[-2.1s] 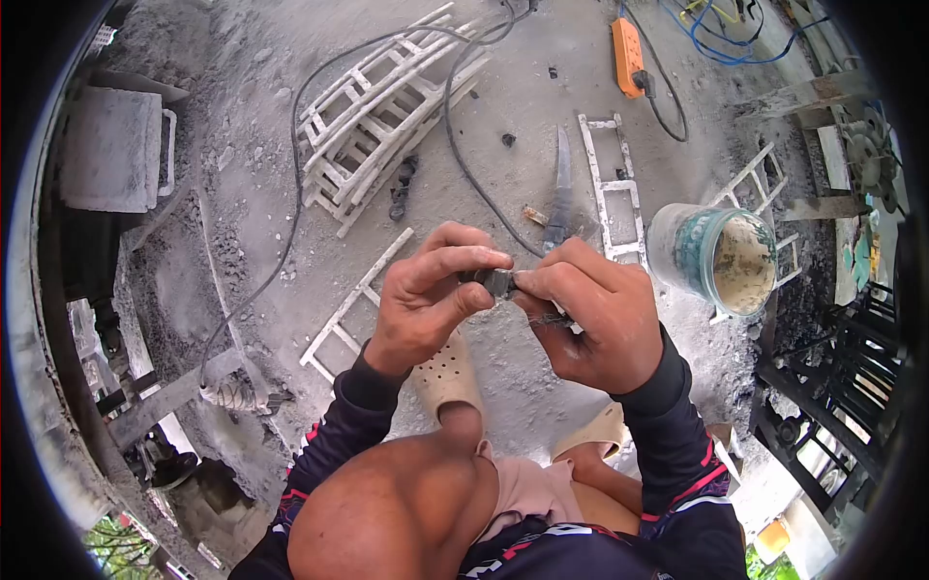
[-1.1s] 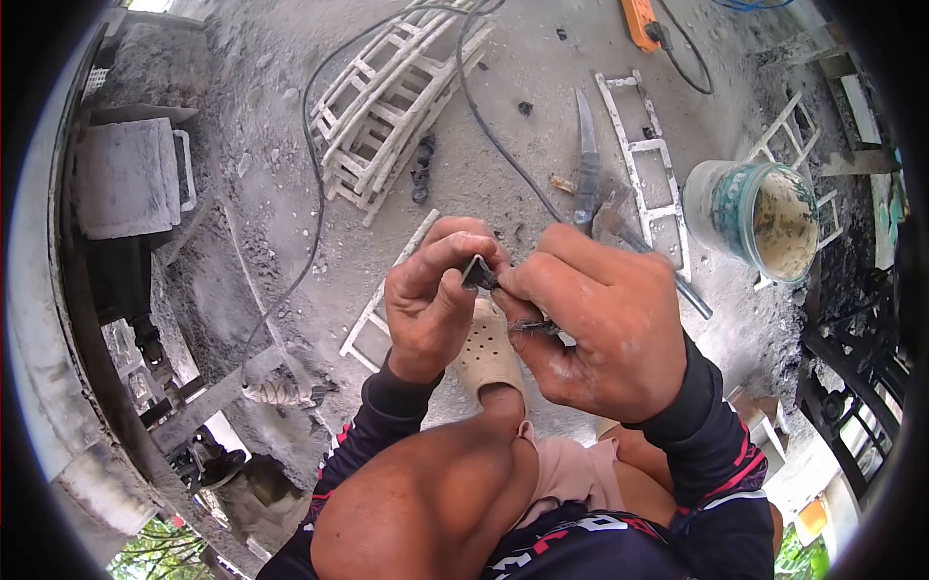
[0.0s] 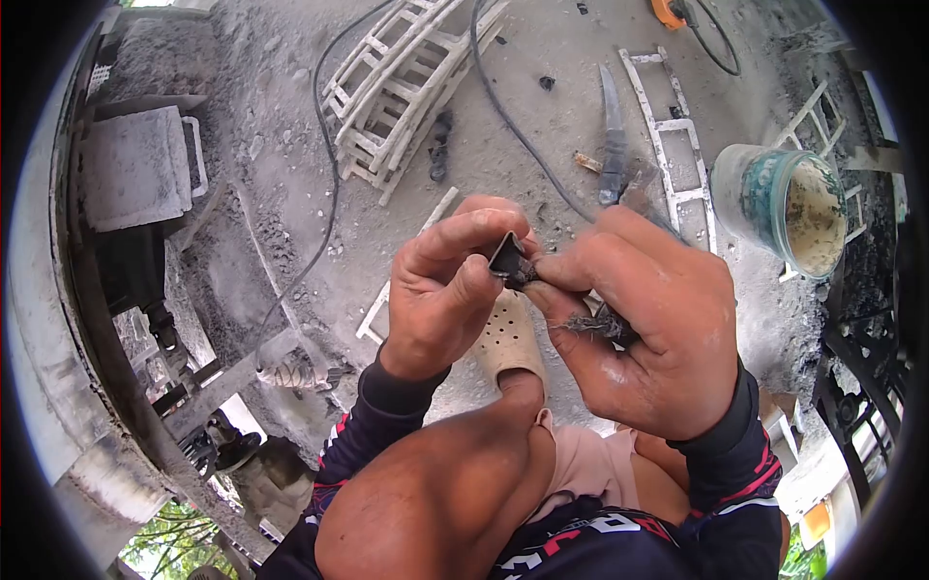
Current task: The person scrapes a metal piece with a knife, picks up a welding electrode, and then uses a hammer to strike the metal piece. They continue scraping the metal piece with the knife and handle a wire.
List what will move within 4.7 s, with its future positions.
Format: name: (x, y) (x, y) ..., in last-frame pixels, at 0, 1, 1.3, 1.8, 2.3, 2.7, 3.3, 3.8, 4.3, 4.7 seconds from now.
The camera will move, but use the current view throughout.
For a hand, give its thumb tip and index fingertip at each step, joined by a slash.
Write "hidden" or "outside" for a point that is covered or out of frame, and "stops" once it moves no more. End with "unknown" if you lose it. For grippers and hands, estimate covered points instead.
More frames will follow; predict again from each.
metal welding clamp with black handle: (514, 264) (483, 304) (513, 298) (469, 315) (349, 276) (317, 269) (321, 272) (324, 285) (316, 281) (309, 281)
knife with black taped handle: (614, 142) (614, 142) (614, 142) (613, 139) (469, 302) (447, 295) (437, 299) (430, 311) (409, 314) (402, 314)
left hand: (479, 276)/(511, 213) (404, 239)/(463, 194) (436, 256)/(478, 195) (438, 244)/(472, 196) (214, 220)/(328, 202) (179, 241)/(300, 206) (185, 236)/(308, 212) (205, 216)/(311, 226) (220, 196)/(306, 211) (209, 195)/(297, 222)
right hand: (567, 309)/(560, 284) (540, 314)/(543, 298) (503, 308)/(503, 280) (611, 160)/(636, 141) (592, 367)/(593, 286) (568, 392)/(599, 300) (578, 396)/(596, 302) (584, 405)/(590, 305) (542, 398)/(566, 318) (531, 401)/(560, 325)

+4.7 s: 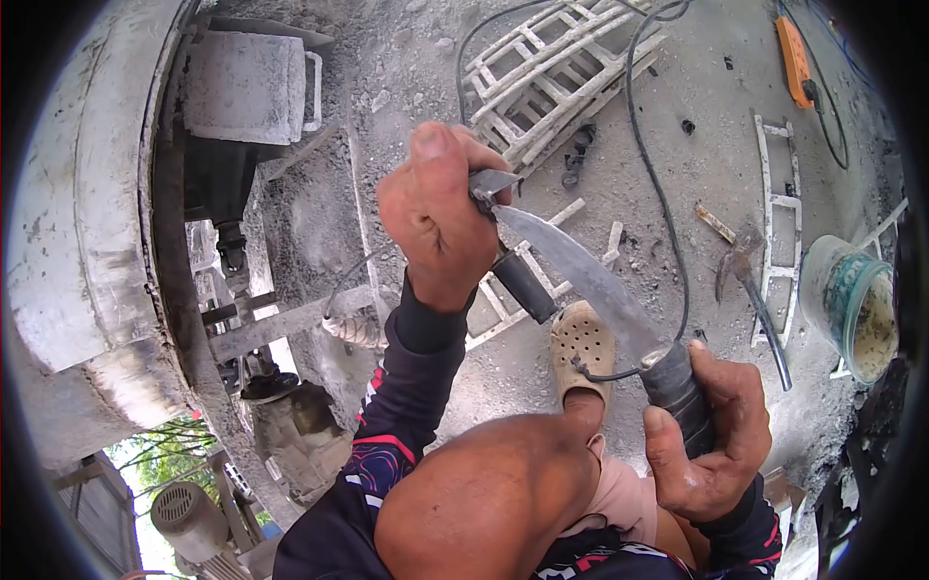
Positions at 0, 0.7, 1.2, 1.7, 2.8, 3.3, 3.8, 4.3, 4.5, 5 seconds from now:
metal welding clamp with black handle: (502, 257) (499, 255) (499, 250) (506, 249) (526, 251) (573, 249) (594, 253) (588, 246) (573, 253) (577, 271)
knife with black taped handle: (631, 322) (627, 334) (612, 332) (647, 331) (729, 328) (692, 344) (688, 369) (688, 375) (684, 366) (686, 361)
left hand: (420, 126)/(492, 191) (422, 129)/(483, 183) (415, 125)/(485, 179) (427, 126)/(488, 180) (438, 135)/(495, 186) (404, 211)/(540, 202) (434, 290)/(557, 205) (458, 205)/(551, 193) (437, 199)/(564, 192) (436, 185)/(570, 206)
right hand: (656, 423)/(696, 362) (643, 414)/(685, 355) (638, 413)/(670, 344) (639, 409)/(667, 342) (659, 396)/(688, 333) (700, 412)/(650, 407) (699, 400)/(639, 431) (688, 410)/(651, 395) (664, 412)/(644, 389) (654, 412)/(663, 324)

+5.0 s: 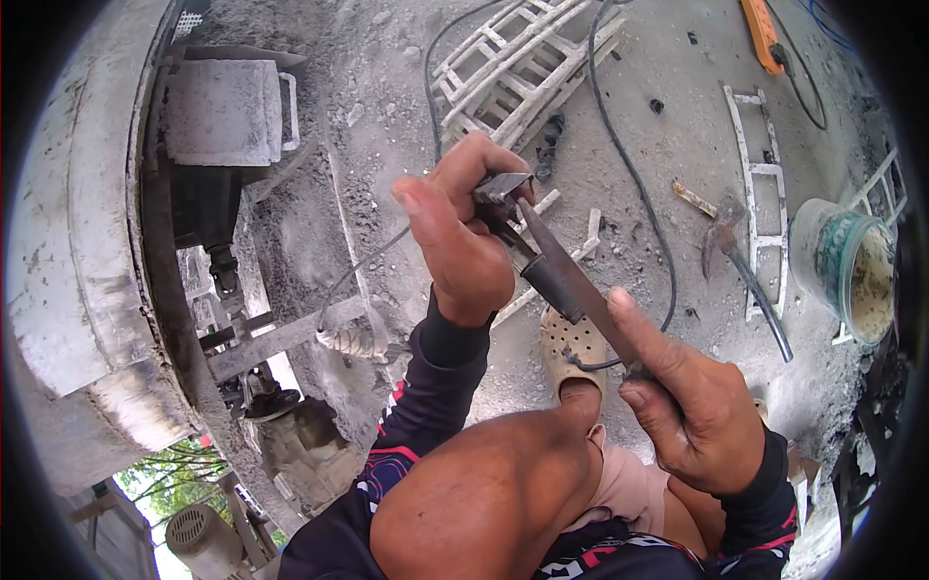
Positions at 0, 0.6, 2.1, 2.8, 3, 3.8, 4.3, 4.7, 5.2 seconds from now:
metal welding clamp with black handle: (523, 251) (507, 259) (519, 273) (534, 272) (539, 274) (534, 277) (533, 309) stops
knife with black taped handle: (598, 313) (599, 353) (626, 331) (622, 363) (624, 354) (635, 362) (635, 354) (629, 350) (628, 334)
left hand: (367, 183)/(518, 190) (377, 197)/(511, 206) (384, 183)/(526, 206) (413, 197)/(526, 219) (438, 202)/(529, 227) (438, 184)/(531, 221) (520, 193)/(535, 231) (522, 205)/(540, 221) (526, 212)/(545, 230)
right hand: (630, 390)/(623, 296) (653, 392)/(608, 330) (670, 359)/(626, 312) (680, 373)/(620, 332) (678, 354)/(615, 326) (690, 371)/(632, 333) (678, 366)/(630, 321) (668, 360)/(624, 313) (662, 354)/(623, 311)

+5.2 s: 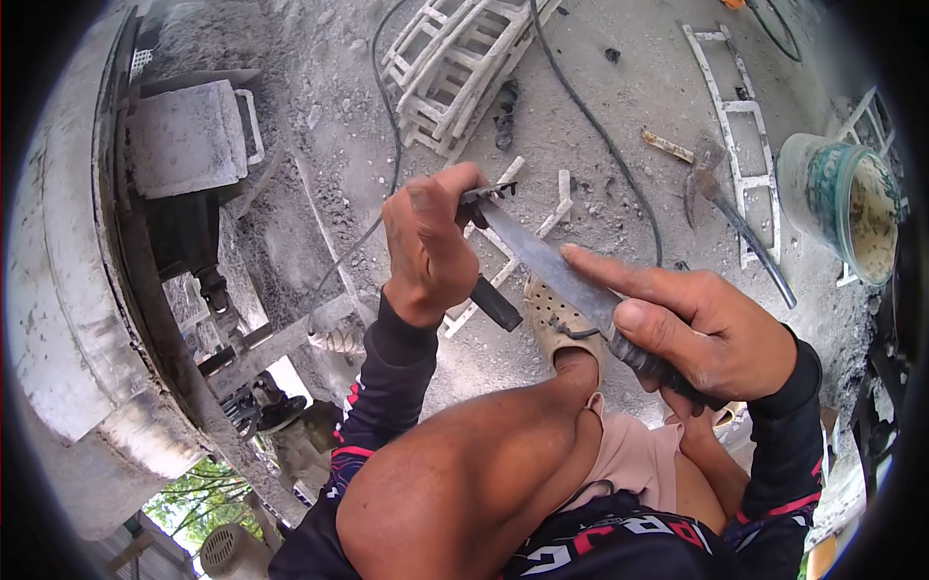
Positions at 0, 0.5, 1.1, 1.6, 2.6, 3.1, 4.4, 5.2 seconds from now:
metal welding clamp with black handle: (480, 284) (464, 272) (477, 252) (475, 246) (477, 259) (472, 254) hidden hidden
knife with black taped handle: (588, 299) (590, 247) (600, 265) (606, 261) (605, 276) (620, 252) hidden hidden
left hand: (428, 182)/(484, 199) (360, 196)/(477, 213) (567, 275)/(487, 243) (574, 274)/(485, 231) (569, 285)/(498, 235) (565, 260)/(487, 223) (522, 202)/(532, 184) (582, 257)/(587, 230)
right hand: (626, 318)/(583, 274) (682, 319)/(639, 250) (685, 336)/(638, 269) (696, 337)/(647, 273) (688, 349)/(640, 280) (699, 328)/(661, 254) unknown

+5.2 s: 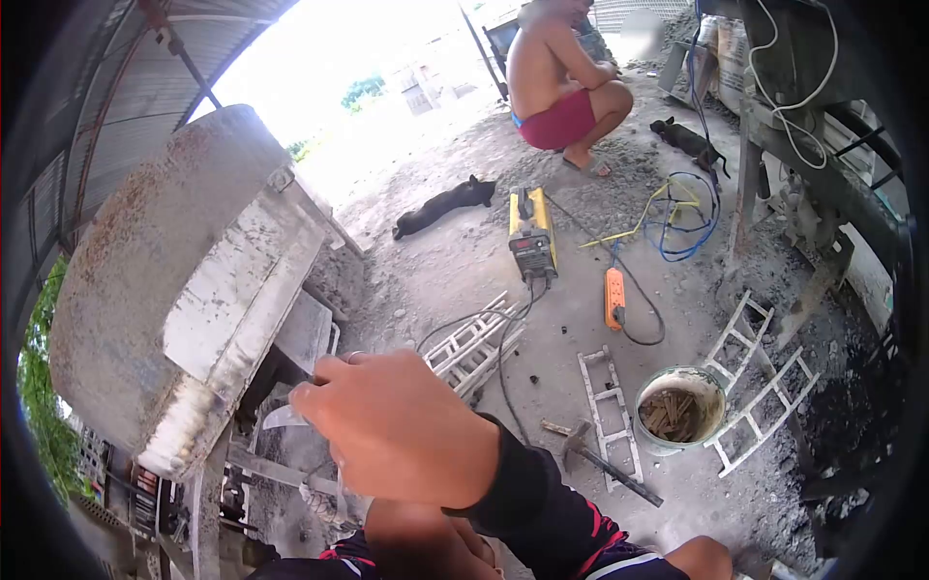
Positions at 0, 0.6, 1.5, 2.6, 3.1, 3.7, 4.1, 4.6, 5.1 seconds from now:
metal welding clamp with black handle: hidden (486, 437) (434, 418) stops
knife with black taped handle: (287, 416) (249, 364) (503, 408) (489, 427) (486, 429) (484, 434) (486, 432) (488, 436) (481, 429)
left hand: (469, 449)/(478, 446) (478, 413)/(500, 426) (455, 418)/(451, 399) (459, 417)/(452, 406) (452, 416)/(448, 409) (455, 423)/(448, 413) stops
right hand: (346, 435)/(322, 404) (314, 409)/(297, 361) (500, 411)/(520, 411) (485, 434)/(503, 436) (483, 435)/(501, 435) (480, 440)/(498, 442) (482, 439)/(500, 442) (483, 445)/(502, 445) (480, 436)/(500, 437)

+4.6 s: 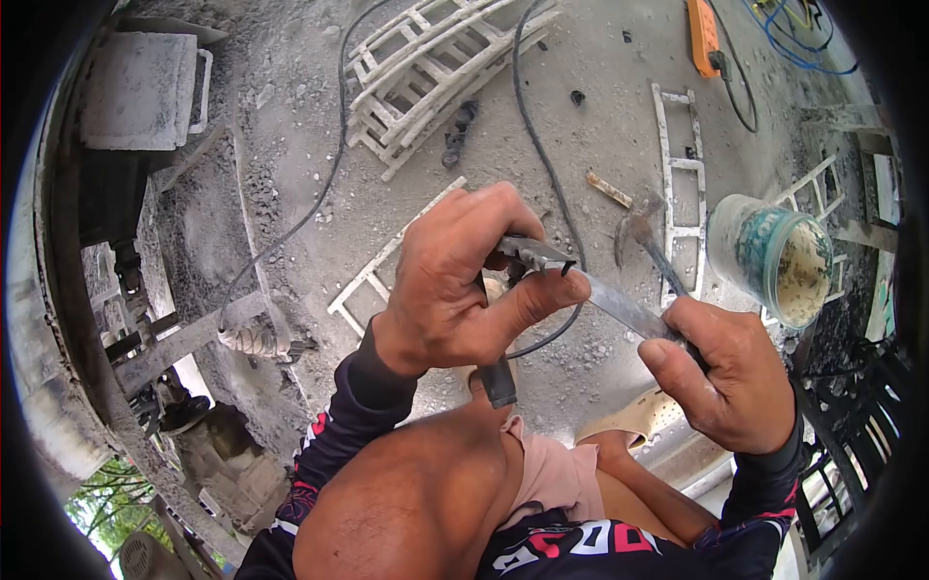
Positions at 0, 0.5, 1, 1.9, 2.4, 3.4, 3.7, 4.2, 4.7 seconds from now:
metal welding clamp with black handle: (482, 290) (479, 284) (498, 274) (506, 259) (526, 258) (517, 256) (512, 262) (483, 253) (473, 256)
knife with black taped handle: (639, 318) (640, 309) (620, 317) (602, 335) (589, 342) (613, 308) (625, 306) (603, 332) (595, 327)
left hand: (581, 297)/(528, 254) (585, 285)/(520, 228) (583, 264)/(528, 194) (577, 278)/(533, 208) (543, 283)/(508, 216) (517, 274)/(471, 193) (523, 291)/(472, 197) (526, 294)/(473, 199) (519, 288)/(469, 201)
right hand: (645, 362)/(678, 356) (656, 354)/(690, 348) (650, 343)/(653, 391) (632, 354)/(627, 423) (611, 374)/(620, 403) (626, 355)/(656, 359) (644, 354)/(663, 344) (616, 396)/(641, 355) (617, 383)/(636, 344)

